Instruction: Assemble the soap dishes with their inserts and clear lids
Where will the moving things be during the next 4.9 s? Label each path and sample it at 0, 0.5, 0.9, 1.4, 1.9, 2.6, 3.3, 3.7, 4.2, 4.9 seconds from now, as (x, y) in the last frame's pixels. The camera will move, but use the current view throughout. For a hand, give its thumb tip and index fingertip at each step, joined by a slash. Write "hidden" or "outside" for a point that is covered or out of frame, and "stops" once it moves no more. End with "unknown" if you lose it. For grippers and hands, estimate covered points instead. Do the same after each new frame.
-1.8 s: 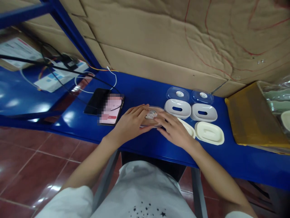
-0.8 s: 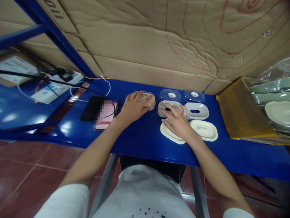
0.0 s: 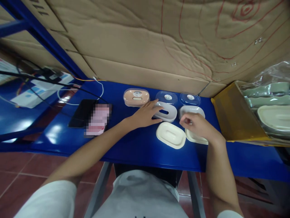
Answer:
gray soap dish insert: (164, 112) (162, 112) (162, 114) (166, 123) (164, 124) (161, 117) (160, 116) (159, 115) (149, 119) (151, 123)
cream soap dish base: (171, 135) (171, 135) (171, 135) (171, 135) (171, 135) (162, 127) (162, 117) (161, 117) (150, 120) (153, 123)
left hand: (160, 120)/(163, 109) (158, 120)/(157, 109) (157, 125)/(155, 108) (163, 134)/(163, 117) (158, 135)/(162, 122) (154, 126)/(157, 117) (153, 125)/(156, 117) (153, 125)/(156, 116) (150, 125)/(146, 117) (151, 129)/(149, 120)
right hand: (181, 121)/(180, 123) (179, 126)/(180, 127) (177, 119)/(173, 118) (173, 133)/(168, 121) (170, 134)/(164, 123) (164, 128)/(158, 122) (164, 126)/(157, 121) (162, 126)/(156, 122) (161, 124)/(157, 119) (168, 115)/(166, 105)

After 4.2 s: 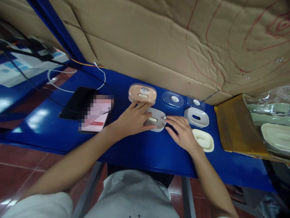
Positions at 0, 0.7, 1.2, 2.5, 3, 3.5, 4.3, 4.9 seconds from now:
gray soap dish insert: (154, 120) (156, 124) (161, 132) (160, 120) (160, 122) (160, 122) (159, 121) (158, 120)
cream soap dish base: (153, 120) (155, 124) (161, 132) hidden hidden hidden hidden hidden
clear lid with sticker: (173, 100) (173, 105) (173, 109) (163, 116) (162, 118) (162, 119) (161, 119) (159, 118)
left hand: (155, 126)/(150, 118) (155, 130)/(153, 121) (154, 140)/(163, 127) (158, 128)/(161, 107) (156, 130)/(160, 110) (155, 129)/(162, 112) (154, 128)/(160, 113) (151, 127)/(160, 112)
right hand: (167, 128)/(163, 121) (173, 117)/(172, 107) (174, 119)/(175, 107) (166, 128)/(169, 113) (163, 131)/(165, 117) (164, 134)/(165, 116) (164, 132)/(164, 114) (163, 131)/(163, 113)

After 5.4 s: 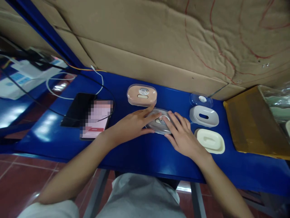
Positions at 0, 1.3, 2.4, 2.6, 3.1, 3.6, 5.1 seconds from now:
gray soap dish insert: (159, 122) (166, 113) (170, 104) stops
gray soap dish insert: (204, 116) (204, 116) (204, 116) (203, 116) (200, 117) (177, 129) (176, 129)
cream soap dish base: (210, 141) (210, 141) (210, 141) (210, 141) (182, 131) (176, 131) (176, 130)
clear lid with sticker: (160, 119) (167, 110) (172, 101) stops
left hand: (153, 130)/(161, 115) (158, 127)/(165, 113) (163, 141)/(172, 134) (170, 143)/(179, 130) (172, 139)/(180, 122) (164, 137)/(174, 118) (167, 138)/(168, 130)
right hand: (166, 134)/(163, 116) (171, 123)/(168, 109) (203, 123)/(206, 108) (203, 125)/(211, 108) (199, 128)/(205, 113) (181, 140)/(181, 119) (195, 113)/(199, 102)

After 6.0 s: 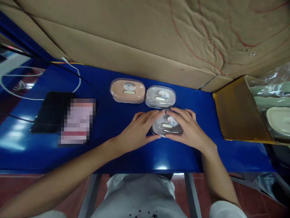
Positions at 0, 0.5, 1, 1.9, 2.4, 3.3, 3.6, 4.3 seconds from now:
gray soap dish insert: (166, 126) (167, 126) (169, 127) (168, 127) (170, 129) (171, 128) (171, 130) (170, 130)
left hand: (160, 135)/(165, 113) (158, 135)/(164, 119) (160, 136)/(167, 125) (159, 137)/(167, 127) (160, 138)/(167, 128) (161, 137)/(167, 130) stops
right hand: (167, 135)/(166, 113) (171, 139)/(169, 115) (175, 138)/(174, 116) (176, 139)/(173, 116) (246, 102)/(232, 106) (188, 117)/(184, 117) (186, 119)/(180, 117) (185, 132)/(181, 117)

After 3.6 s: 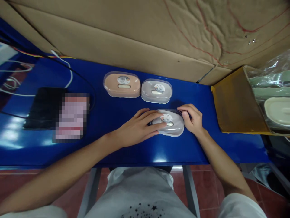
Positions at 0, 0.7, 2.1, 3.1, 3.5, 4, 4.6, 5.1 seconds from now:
pink soap dish insert: (122, 85) (122, 85) (122, 85) (122, 85) (122, 85) (122, 85) (122, 85) (127, 92)
clear lid with sticker: (123, 81) (123, 81) (123, 81) (123, 81) (123, 81) (123, 81) (123, 81) (127, 87)
gray soap dish insert: (168, 124) (166, 124) (163, 119) (162, 119) (162, 118) (162, 115) (168, 114) (185, 102)
clear lid with sticker: (167, 119) (165, 119) (163, 115) (162, 115) (162, 115) (162, 112) (169, 111) (187, 98)
left hand: (157, 131)/(165, 125) (157, 132)/(165, 124) (154, 128)/(163, 119) (154, 129)/(161, 119) (153, 127)/(161, 120) (152, 125)/(162, 117) (154, 124)/(161, 113) (134, 105)/(137, 90)
right hand: (183, 112)/(177, 111) (181, 125)/(178, 111) (173, 129)/(173, 105) (171, 130)/(171, 108) (171, 129)/(171, 107) (170, 126)/(171, 107) (176, 123)/(176, 106) (190, 110)/(194, 96)

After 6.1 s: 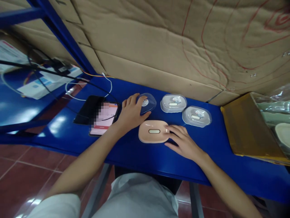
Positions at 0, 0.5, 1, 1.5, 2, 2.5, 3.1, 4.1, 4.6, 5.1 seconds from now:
pink soap dish insert: (154, 131) (155, 133) (159, 129) (160, 127) (161, 129) (154, 114) (154, 118) (149, 112) (151, 113) (148, 114)
clear lid with sticker: (145, 103) (148, 109) (145, 110) stops
cream soap dish base: (154, 131) (156, 132) (158, 131) (162, 136) (162, 139) (156, 133) (155, 135) (152, 137) stops
gray soap dish insert: (173, 104) (173, 104) (173, 104) (173, 104) (173, 104) (173, 104) (173, 104) (173, 104) (172, 106) (176, 120)
left hand: (148, 112)/(146, 97) (150, 115)/(153, 105) (159, 140)/(165, 126) (157, 139)/(163, 129) (157, 137)/(161, 131) (151, 124)/(154, 116) (151, 128)/(155, 122) (153, 120)/(158, 115) (155, 120)/(152, 103) (155, 130)/(154, 108)
right hand: (166, 144)/(161, 135) (167, 142)/(165, 135) (168, 140)/(166, 132) (171, 138)/(168, 128) (171, 138)/(168, 128) (168, 141)/(163, 136) (167, 144)/(164, 141) (166, 143)/(162, 136) (174, 113)/(169, 97) (172, 110)/(170, 100)

